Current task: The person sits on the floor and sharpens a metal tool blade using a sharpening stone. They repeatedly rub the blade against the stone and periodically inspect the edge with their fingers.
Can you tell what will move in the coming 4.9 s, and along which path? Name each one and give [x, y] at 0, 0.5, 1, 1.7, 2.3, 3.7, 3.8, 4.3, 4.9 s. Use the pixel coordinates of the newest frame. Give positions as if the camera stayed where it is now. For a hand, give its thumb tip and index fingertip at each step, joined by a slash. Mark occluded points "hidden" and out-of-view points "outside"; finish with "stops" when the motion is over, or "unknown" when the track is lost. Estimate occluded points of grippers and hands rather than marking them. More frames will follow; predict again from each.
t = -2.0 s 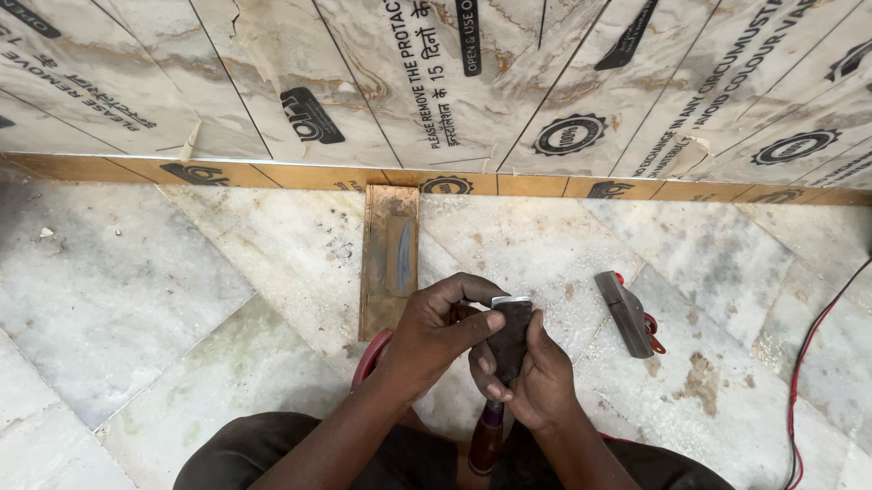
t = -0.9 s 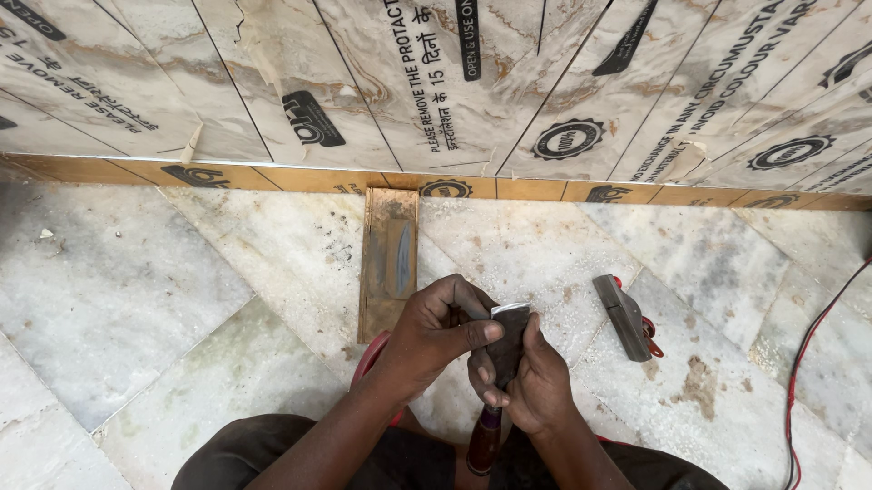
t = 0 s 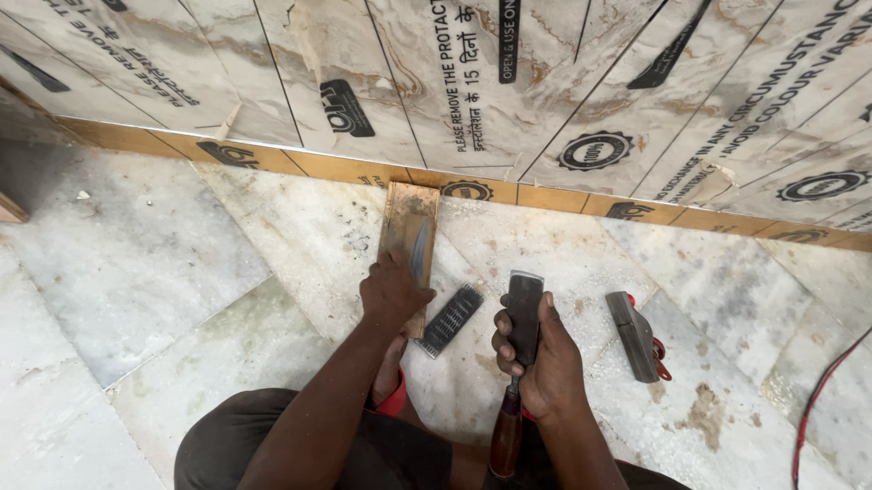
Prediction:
wide chisel with brown wooden handle: [515, 376] [513, 373] [511, 370] [504, 373] [501, 368] [497, 362] [502, 363] [494, 288] [488, 282]
grey-brown sharpening stone: [416, 253] [386, 230] [410, 257] [405, 247] [410, 253] [412, 243] stops
left hand: [432, 296]/[397, 256] [370, 225]/[394, 239] [411, 292]/[382, 259] [423, 285]/[383, 264] [414, 276]/[403, 291] [412, 284]/[395, 252] [410, 283]/[392, 252] [384, 316]/[398, 281] [397, 306]/[409, 266]
right hand: [553, 295]/[515, 303] [550, 292]/[508, 298] [540, 289]/[500, 298] [518, 293]/[490, 307] [531, 289]/[491, 301] [519, 287]/[492, 293] [513, 287]/[493, 289] [425, 281]/[426, 262] [421, 275]/[421, 258]

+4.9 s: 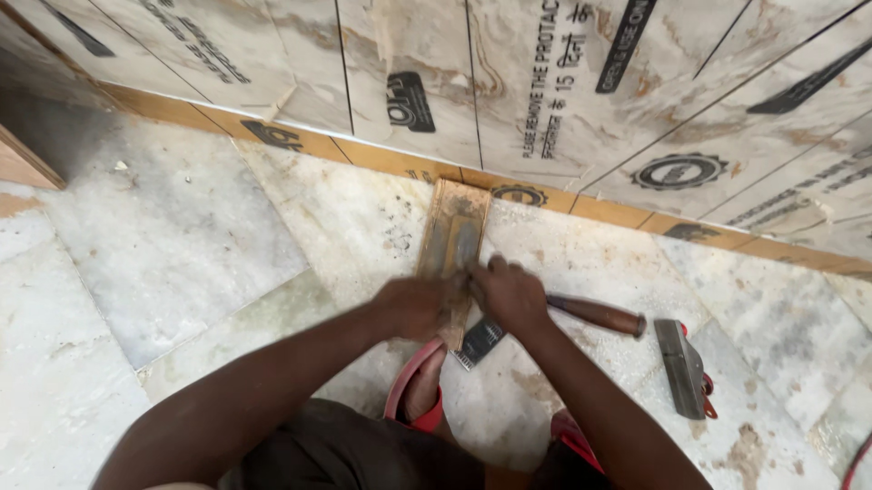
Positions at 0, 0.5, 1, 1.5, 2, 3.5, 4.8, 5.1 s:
wide chisel with brown wooden handle: [542, 299] [540, 310] [543, 324] [539, 318] [543, 322] [539, 310] [539, 283] [537, 287]
left hand: [445, 318]/[458, 275] [444, 317]/[456, 282] [450, 321]/[458, 294] [452, 321]/[459, 290] [451, 312]/[468, 282] [453, 326]/[457, 289] [462, 293]/[461, 261] [457, 302]/[448, 279]
right hand: [472, 287]/[471, 269] [472, 292]/[470, 275] [475, 303]/[473, 283] [477, 294]/[474, 274] [484, 294]/[481, 277] [471, 297]/[468, 278] [473, 264]/[471, 249] [476, 272]/[472, 259]

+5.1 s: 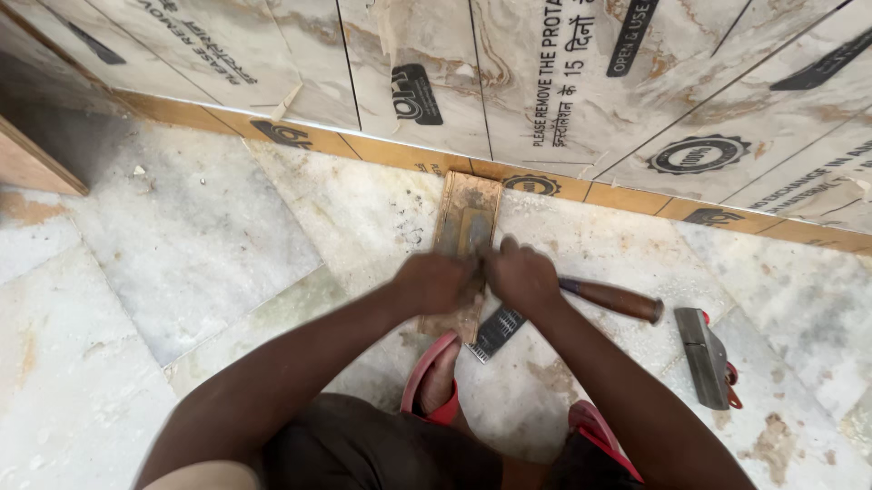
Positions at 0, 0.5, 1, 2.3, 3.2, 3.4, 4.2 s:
wide chisel with brown wooden handle: [555, 283] [530, 268] [569, 296] [564, 305] [565, 311] [563, 275] [569, 318]
left hand: [472, 299]/[463, 275] [420, 220]/[420, 211] [466, 327]/[485, 277] [469, 329]/[475, 281] [471, 326]/[486, 280] [477, 288]/[483, 249] [473, 334]/[485, 291]
right hand: [492, 268]/[488, 255] [496, 264]/[501, 249] [493, 288]/[490, 265] [489, 294]/[485, 270] [490, 291]/[488, 267] [492, 259]/[492, 243] [494, 300]/[489, 275]

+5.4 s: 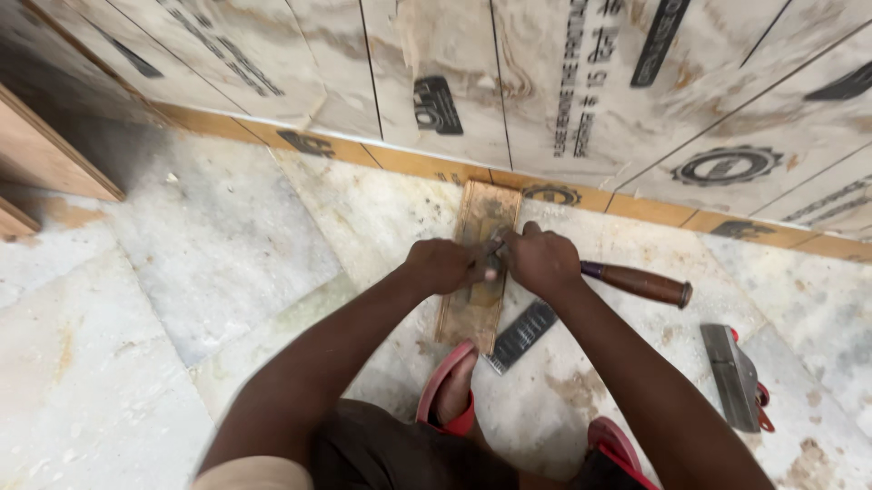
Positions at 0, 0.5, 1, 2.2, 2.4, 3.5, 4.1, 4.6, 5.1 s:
wide chisel with brown wooden handle: [579, 267] [574, 269] [571, 270] [580, 296] [584, 305] [575, 271] [581, 259] [587, 247] [627, 411]
left hand: [491, 279]/[492, 246] [487, 284]/[475, 263] [481, 275]/[481, 248] [493, 303]/[477, 282] [484, 315]/[478, 286] [483, 282]/[479, 250] [494, 275]/[490, 234] [509, 256]/[508, 216] [630, 344]/[636, 315]
right hand: [506, 255]/[509, 240] [499, 260]/[504, 246] [497, 258]/[503, 246] [504, 277]/[507, 261] [503, 294]/[500, 269] [499, 256]/[501, 238] [502, 245]/[507, 226] [516, 234]/[521, 226] [685, 340]/[618, 337]

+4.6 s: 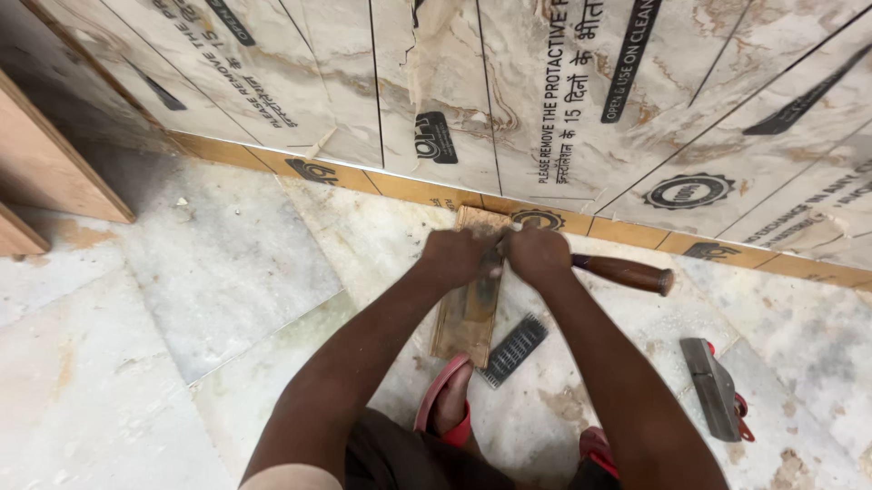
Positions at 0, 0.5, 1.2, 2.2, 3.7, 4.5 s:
wide chisel with brown wooden handle: [571, 260] [608, 411] [587, 440] [588, 432] [609, 418] [608, 419]
left hand: [498, 269]/[496, 231] [607, 346]/[613, 320] [617, 391]/[629, 374] [624, 419]/[633, 403] [576, 375]/[608, 364] [569, 381]/[602, 366]
right hand: [504, 248]/[509, 241] [659, 343]/[599, 342] [645, 381]/[578, 384] [648, 404]/[578, 384] [557, 404]/[587, 386] [554, 403]/[590, 381]

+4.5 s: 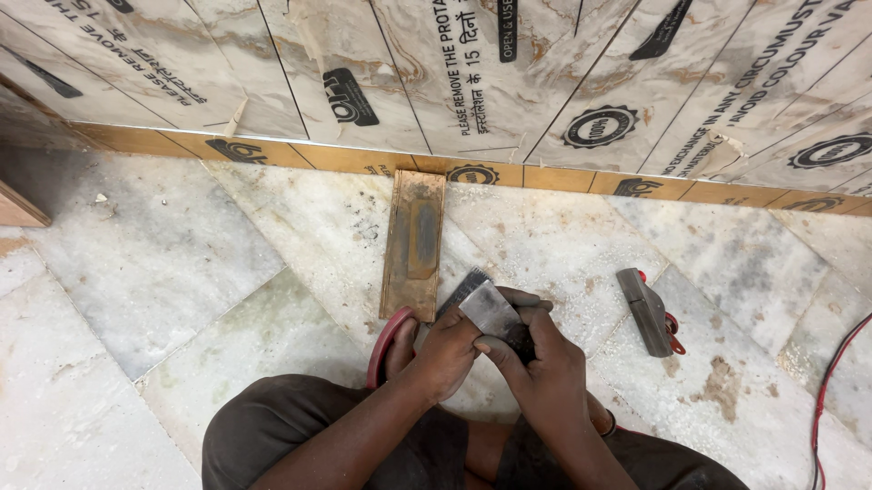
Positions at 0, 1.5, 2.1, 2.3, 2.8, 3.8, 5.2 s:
wide chisel with brown wooden handle: [529, 350] [510, 274] [506, 265] [500, 244] [501, 242] [502, 238] [511, 286]
left hand: [493, 322]/[523, 304] [423, 314]/[430, 258] [430, 300]/[433, 267] [437, 263]/[433, 224] [435, 262]/[433, 217] [429, 253]/[428, 224] [429, 299]/[439, 265]
right hand: [478, 342]/[512, 319] [441, 277]/[434, 253] [444, 263]/[440, 254] [436, 235]/[443, 225] [440, 233]/[438, 212] [439, 227]/[443, 215] [448, 274]/[445, 250]

